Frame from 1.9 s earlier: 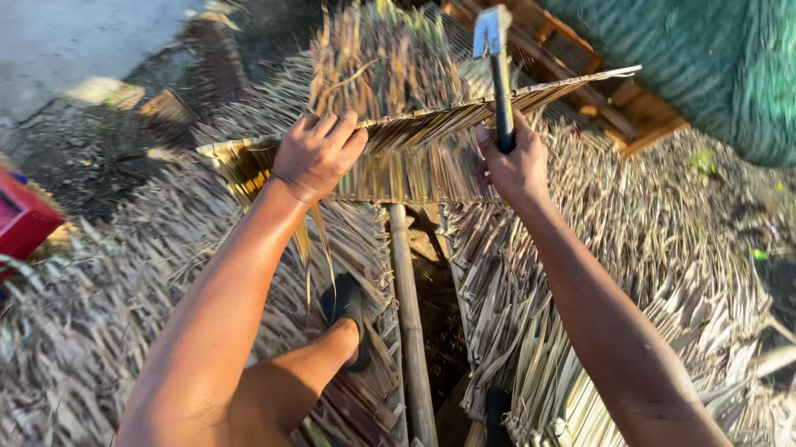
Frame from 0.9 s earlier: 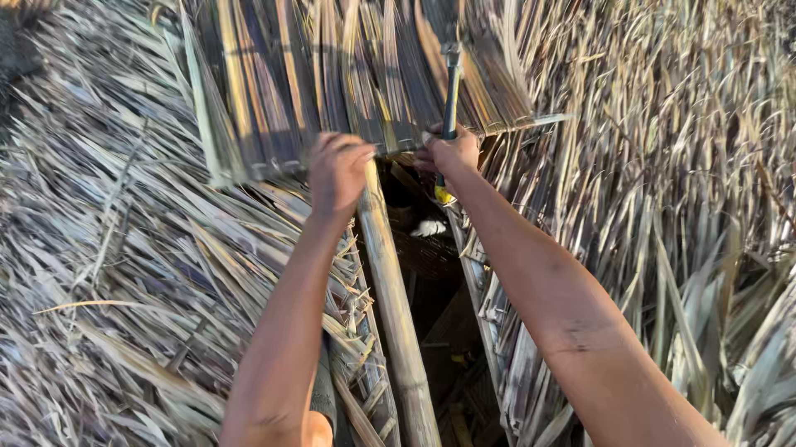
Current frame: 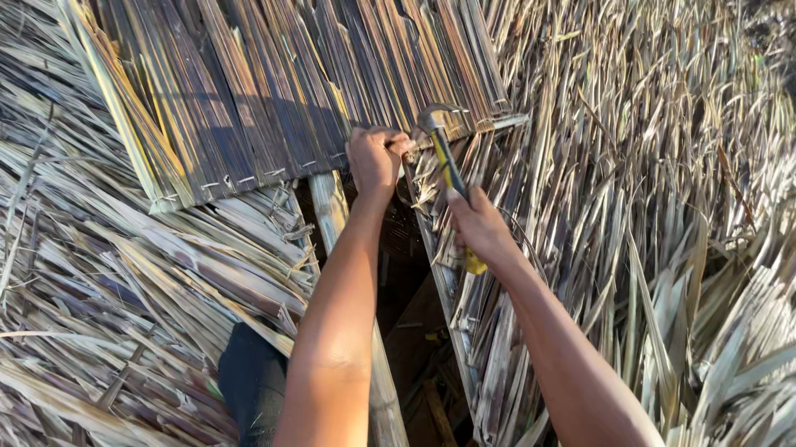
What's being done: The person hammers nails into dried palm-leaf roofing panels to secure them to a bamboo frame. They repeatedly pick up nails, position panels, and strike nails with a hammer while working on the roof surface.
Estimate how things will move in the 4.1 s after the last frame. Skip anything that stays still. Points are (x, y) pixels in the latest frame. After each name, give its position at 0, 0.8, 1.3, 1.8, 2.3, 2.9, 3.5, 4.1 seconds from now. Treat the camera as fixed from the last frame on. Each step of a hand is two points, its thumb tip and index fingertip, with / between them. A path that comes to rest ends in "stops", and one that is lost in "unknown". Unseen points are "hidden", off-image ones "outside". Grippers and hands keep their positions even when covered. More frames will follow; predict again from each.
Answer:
claw hammer with yellow and black handle: (448, 168) (471, 140) (451, 163) (466, 154) (539, 103) (481, 134) (427, 171) outside
palm-leaf panel with orange streaks: (292, 87) (295, 73) (305, 76) (320, 55) (323, 60) (319, 81) (388, 41) (388, 41)
left hand: (407, 135)/(400, 134) (413, 130)/(408, 129) (388, 133)/(384, 134) (393, 116)/(389, 123) (396, 120)/(396, 127) (400, 131)/(402, 142) (356, 192)/(359, 194) (357, 367)/(348, 371)
right hand: (449, 190)/(455, 207) (455, 196)/(460, 211) (452, 197)/(458, 212) (462, 190)/(463, 214) (479, 165)/(469, 169) (469, 182)/(469, 195) (430, 201)/(436, 219) outside

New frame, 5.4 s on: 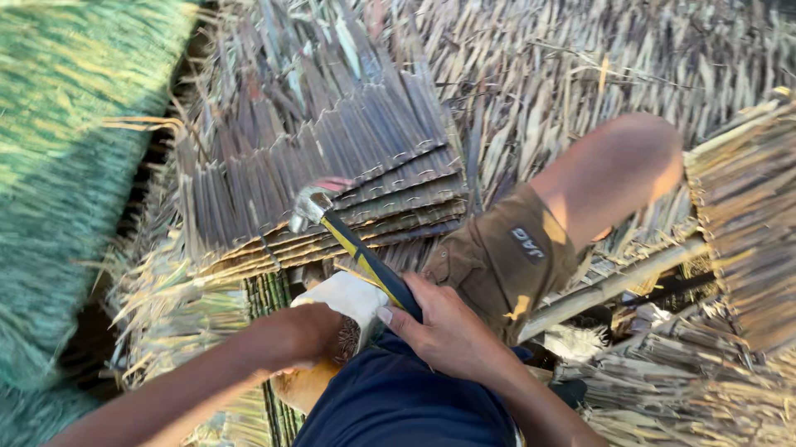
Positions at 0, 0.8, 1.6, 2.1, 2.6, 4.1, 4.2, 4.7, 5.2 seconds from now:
claw hammer with yellow and black handle: (361, 255) outside (739, 215) (754, 190) (744, 218) (737, 218) (784, 224) (731, 187) (691, 48)
left hand: (324, 349)/(341, 326) (767, 152)/(765, 151) (717, 171)/(712, 179) (709, 180)/(715, 183) (691, 176)/(704, 165) (683, 157)/(666, 156) (677, 157)/(655, 154) (641, 145)/(646, 142) (550, 32)/(549, 30)
right hand: (383, 310)/(395, 305) outside (717, 228)/(705, 245) (735, 206)/(717, 225) (715, 231)/(689, 246) (723, 230)/(704, 253) (737, 233)/(713, 248) (726, 214)/(710, 225) (698, 76)/(675, 98)

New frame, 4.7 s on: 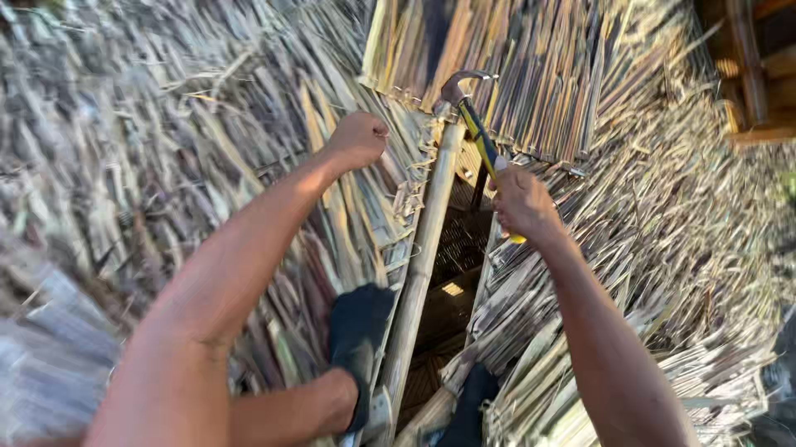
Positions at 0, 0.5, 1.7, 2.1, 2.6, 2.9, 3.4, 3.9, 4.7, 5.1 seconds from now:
claw hammer with yellow and black handle: (481, 143) (303, 175) outside outside outside outside outside outside outside outside
left hand: (386, 139)/(387, 130) (135, 240)/(134, 228) outside outside outside outside outside outside outside outside
right hand: (497, 175)/(494, 186) (340, 212)/(346, 224) outside outside outside outside outside outside outside outside

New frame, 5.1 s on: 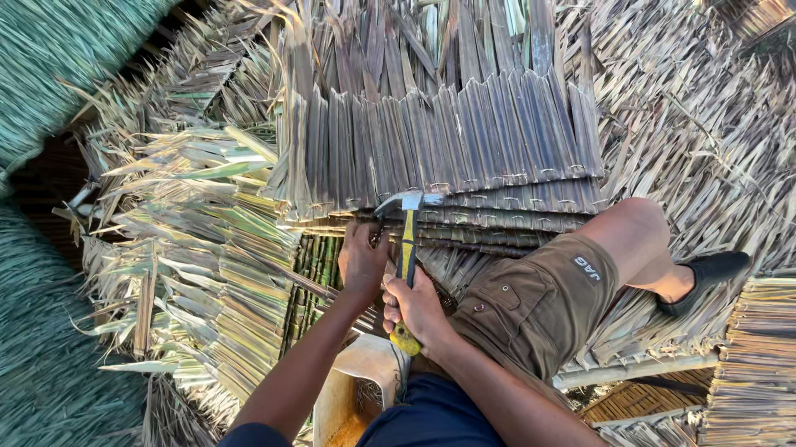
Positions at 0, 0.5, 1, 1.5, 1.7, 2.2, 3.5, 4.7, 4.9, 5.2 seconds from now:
claw hammer with yellow and black handle: (407, 255) (400, 258) (401, 254) (405, 211) (405, 204) (380, 243) (410, 211) (411, 218) (399, 229) (371, 273)
left hand: (387, 231)/(377, 228) (371, 228)/(355, 217) (351, 235)/(355, 217) (373, 220)/(379, 199) (382, 227)/(362, 222) (399, 187)/(402, 148) (349, 186)/(334, 179) (346, 191)/(341, 195) (373, 229)/(369, 248) (438, 232)/(438, 206)
right hand: (384, 275)/(390, 276) (376, 285)/(382, 281) (382, 286)/(381, 270) (424, 232)/(416, 221) (397, 189)/(411, 165) (363, 321)/(344, 318) (414, 210)/(424, 197) (421, 207)/(434, 196) (393, 202)/(405, 184) (370, 317)/(350, 313)

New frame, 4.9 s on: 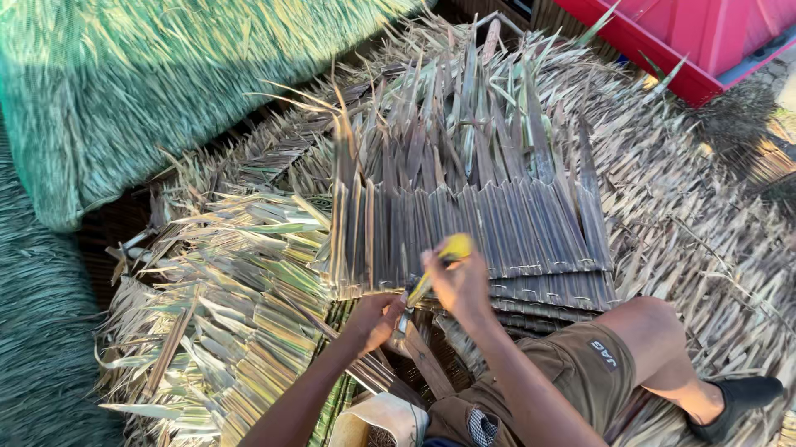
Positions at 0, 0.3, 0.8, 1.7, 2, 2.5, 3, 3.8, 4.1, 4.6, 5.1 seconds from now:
claw hammer with yellow and black handle: (423, 286) (393, 326) (423, 280) (403, 316) (394, 305) (402, 318) (440, 276) (450, 283) (450, 280) (493, 264) (641, 259)
grey-brown palm-leaf panel: (468, 226) (468, 226) (468, 226) (468, 226) (468, 226) (468, 226) (468, 226) (468, 226) (468, 226) (487, 197) (561, 112)
left hand: (398, 291)/(392, 308) (456, 299)/(457, 276) (365, 268)/(364, 271) (357, 260)/(354, 256) (360, 272)/(370, 288) (428, 262)/(427, 258) (414, 213)/(415, 198) (374, 311)/(368, 307) (408, 269)/(398, 264) (452, 266)/(449, 226) (487, 127)/(490, 103)
right hand: (420, 262)/(431, 248) (388, 368)/(370, 362) (432, 278)/(441, 271) (401, 334)/(417, 318) (391, 306)/(382, 284) (406, 388)/(394, 375) (433, 302)/(437, 306) (436, 303)/(447, 308) (440, 295)/(449, 300) (485, 285)/(492, 299) (615, 286)/(630, 306)

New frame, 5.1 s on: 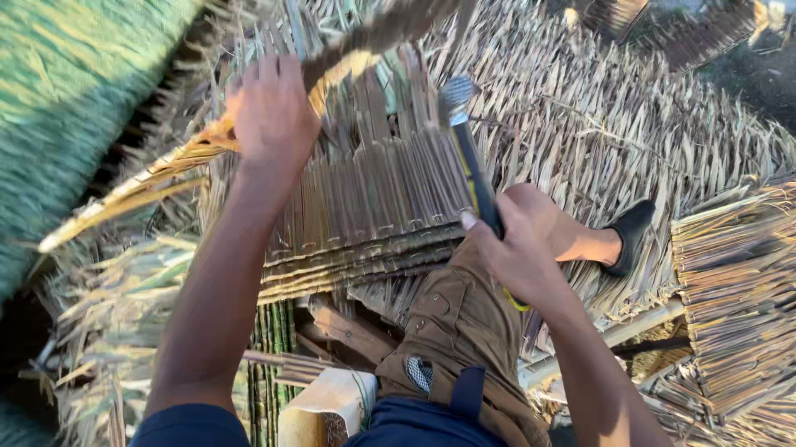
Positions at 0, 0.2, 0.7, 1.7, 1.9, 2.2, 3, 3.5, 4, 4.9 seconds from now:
claw hammer with yellow and black handle: (478, 180) (542, 141) (484, 176) (550, 176) (565, 182) (615, 204) outside outside outside outside
grey-brown palm-leaf panel: (292, 81) (397, 14) (413, 136) (455, 150) (498, 134) (635, 113) outside outside outside outside
left hand: (304, 104)/(291, 78) (354, 2)/outside (368, 192)/(359, 189) (399, 363)/(400, 346) (434, 335)/(448, 312) (402, 359)/(404, 353) (793, 275)/(794, 278) (724, 221)/(714, 222) outside/(792, 149) (783, 269)/(785, 268)
right hand: (464, 216)/(487, 228) (503, 181)/(517, 187) (443, 184)/(448, 174) (496, 197)/(501, 183) (514, 200)/(519, 188) (562, 208)/(571, 196) outside outside outside outside

